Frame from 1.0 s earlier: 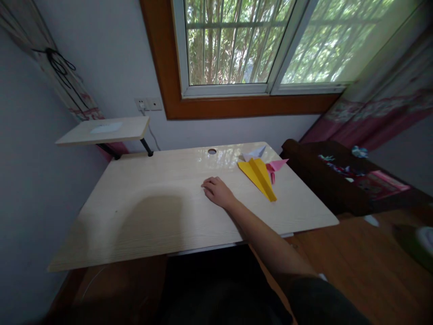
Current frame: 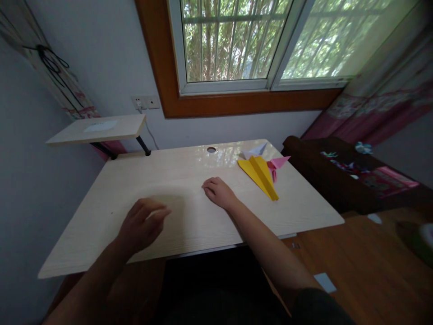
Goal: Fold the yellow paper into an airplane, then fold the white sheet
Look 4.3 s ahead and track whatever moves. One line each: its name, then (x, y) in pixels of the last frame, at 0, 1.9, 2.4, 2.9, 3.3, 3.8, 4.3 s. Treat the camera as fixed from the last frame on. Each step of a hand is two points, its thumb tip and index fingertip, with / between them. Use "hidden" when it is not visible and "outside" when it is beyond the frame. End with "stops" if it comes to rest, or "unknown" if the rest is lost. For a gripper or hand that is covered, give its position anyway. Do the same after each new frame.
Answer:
yellow paper (airplane or flat sheet): (260, 174) (222, 176) stops
pink origami crane: (275, 165) (275, 165) (275, 165) (272, 167) (270, 169) (237, 166) (192, 175)
right hand: (207, 189)/(202, 189) (230, 185)/(231, 189) (237, 182)/(235, 184) unknown

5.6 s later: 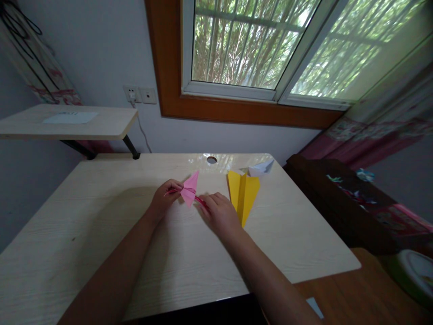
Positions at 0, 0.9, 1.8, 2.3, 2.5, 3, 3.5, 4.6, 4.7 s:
pink origami crane: (189, 190) (189, 190) (195, 194) (200, 200) (201, 200) (201, 195) (196, 201) (170, 183) (169, 183)
left hand: (183, 191)/(179, 190) (180, 185)/(179, 188) (187, 194)/(185, 197) (192, 198)/(190, 201) (190, 197)/(190, 198) (190, 197)/(188, 190) (192, 202)/(194, 190) (165, 184)/(159, 172) (164, 184)/(156, 172)
right hand: (198, 207)/(197, 199) (205, 202)/(203, 202) (209, 197)/(207, 198) (207, 200)/(206, 200) (208, 198)/(207, 198) (213, 194)/(213, 197) (205, 200)/(207, 205) (243, 190)/(251, 178) (242, 193)/(246, 181)

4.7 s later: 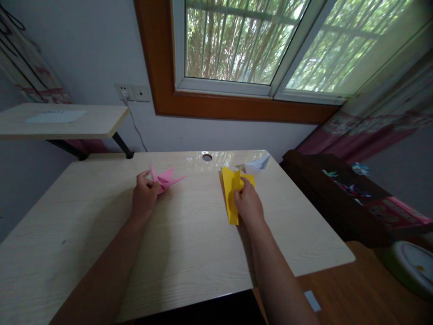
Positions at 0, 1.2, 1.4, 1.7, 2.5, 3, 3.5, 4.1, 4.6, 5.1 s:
yellow paper (airplane or flat sheet): (233, 191) (206, 195) (202, 190) (192, 184) (194, 180) (192, 180) (187, 184) (196, 182) (200, 190) (206, 182)
left hand: (157, 183)/(150, 171) (202, 210)/(197, 189) (198, 205)/(192, 185) (192, 198)/(185, 182) (185, 191)/(180, 181) (184, 192)/(181, 181) (181, 188)/(177, 178) (189, 198)/(186, 176) (189, 217)/(193, 184) (187, 198)/(182, 179)
right hand: (238, 190)/(242, 178) (201, 199)/(202, 189) (209, 191)/(203, 187) (204, 195)/(202, 196) (208, 193)/(214, 187) (195, 212)/(186, 213) (187, 220)/(184, 219) (190, 215)/(194, 192) (196, 208)/(200, 202) (206, 199)/(209, 203)

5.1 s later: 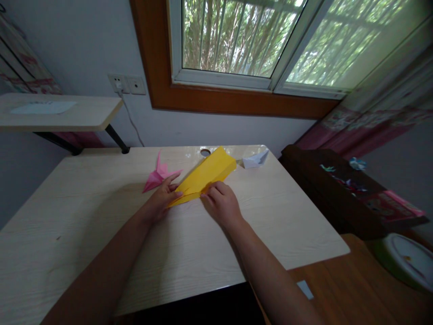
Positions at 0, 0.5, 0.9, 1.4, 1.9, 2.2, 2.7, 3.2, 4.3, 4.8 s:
yellow paper (airplane or flat sheet): (204, 177) (202, 176) (204, 174) (206, 186) (205, 187) (208, 187) (209, 188) (214, 190) (214, 192) (212, 194)
left hand: (185, 193)/(180, 174) (184, 187)/(180, 173) (184, 187)/(181, 173) (182, 191)/(190, 189) (185, 197)/(189, 189) (185, 196)/(188, 191) (177, 189)/(181, 183) (185, 195)/(183, 194) (183, 194)/(191, 190) (196, 209)/(194, 189)
right hand: (204, 194)/(207, 198) (196, 202)/(198, 198) (196, 205)/(195, 196) (197, 217)/(192, 216) (192, 209)/(190, 209) (193, 206)/(193, 198) (193, 208)/(194, 195) (190, 212)/(194, 193) (190, 210)/(198, 191) (207, 194)/(207, 184)

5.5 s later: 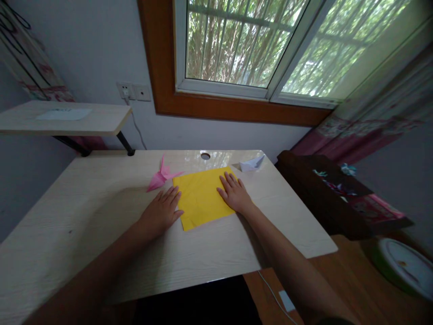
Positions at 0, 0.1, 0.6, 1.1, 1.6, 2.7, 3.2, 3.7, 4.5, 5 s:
yellow paper (airplane or flat sheet): (208, 197) (205, 196) (203, 196) (204, 197) (205, 198) (202, 199) (201, 199) (202, 196) (200, 200) (199, 200)
left hand: (180, 209)/(182, 197) (180, 205)/(182, 198) (212, 210)/(214, 197) (199, 211)/(196, 193) (204, 200)/(199, 184) (191, 198)/(185, 182) (178, 201)/(174, 189) (214, 197)/(212, 185) (190, 200)/(187, 185) (183, 202)/(180, 186)
right hand: (220, 189)/(222, 177) (218, 190)/(221, 178) (214, 195)/(217, 182) (215, 192)/(219, 180) (217, 193)/(221, 181) (213, 190)/(216, 178) (217, 191)/(220, 178) (217, 191)/(221, 179) (206, 189)/(208, 177) (211, 192)/(214, 180)

